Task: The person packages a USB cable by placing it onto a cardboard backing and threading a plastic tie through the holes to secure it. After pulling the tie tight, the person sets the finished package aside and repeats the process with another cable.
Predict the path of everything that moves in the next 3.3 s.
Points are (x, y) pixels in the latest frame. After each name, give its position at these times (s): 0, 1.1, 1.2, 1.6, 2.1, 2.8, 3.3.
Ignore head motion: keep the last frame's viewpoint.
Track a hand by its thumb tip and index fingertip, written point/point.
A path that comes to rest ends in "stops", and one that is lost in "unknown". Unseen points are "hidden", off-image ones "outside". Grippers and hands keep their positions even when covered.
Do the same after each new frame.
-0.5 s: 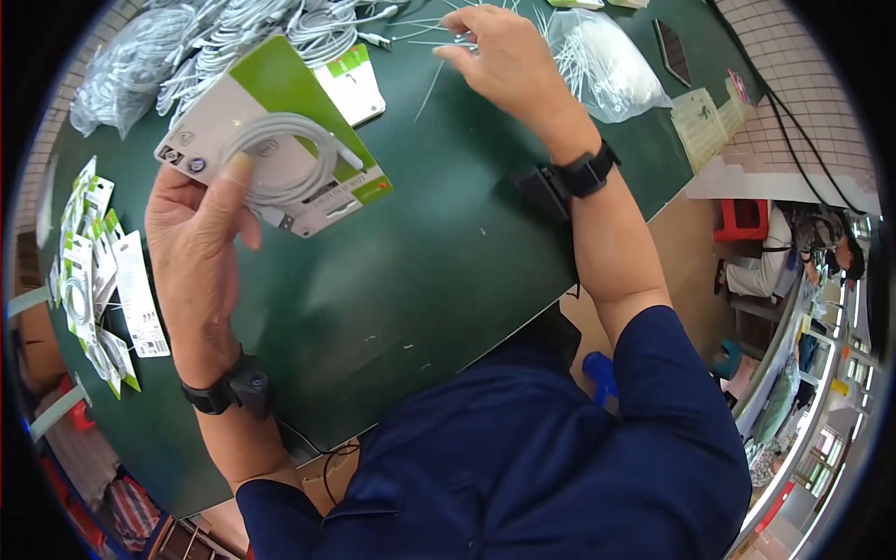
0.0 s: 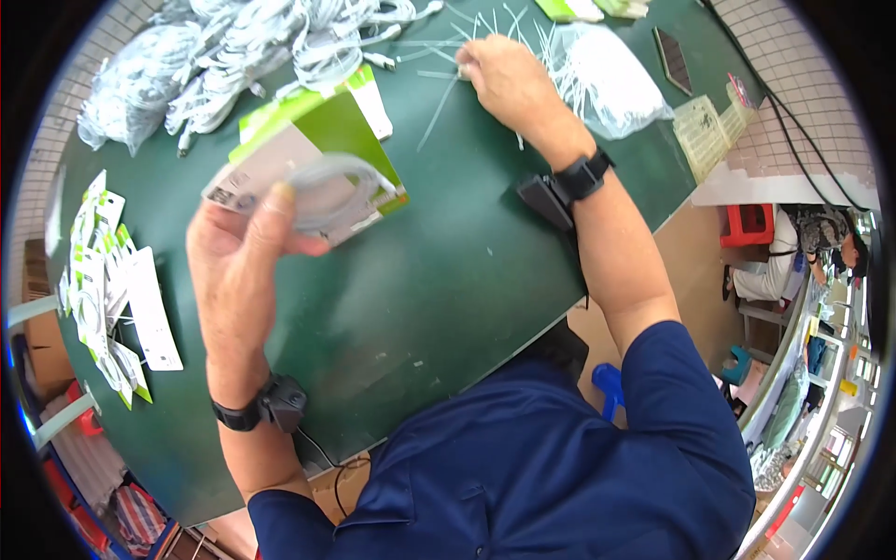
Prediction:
white plastic zip tie: hidden (424, 82) (416, 87) (419, 109) (420, 102) (412, 155) (406, 147)
left hand: (285, 184)/(292, 157) (335, 199)/(328, 166) (336, 199)/(330, 166) (327, 194)/(312, 165) (334, 192)/(313, 172) (332, 194)/(310, 191) (334, 198)/(314, 195)
right hand: (466, 64)/(467, 56) (425, 63)/(423, 67) (417, 70)/(412, 73) (404, 108)/(388, 96) (414, 107)/(405, 105) (387, 171)/(368, 161) (382, 174)/(367, 163)

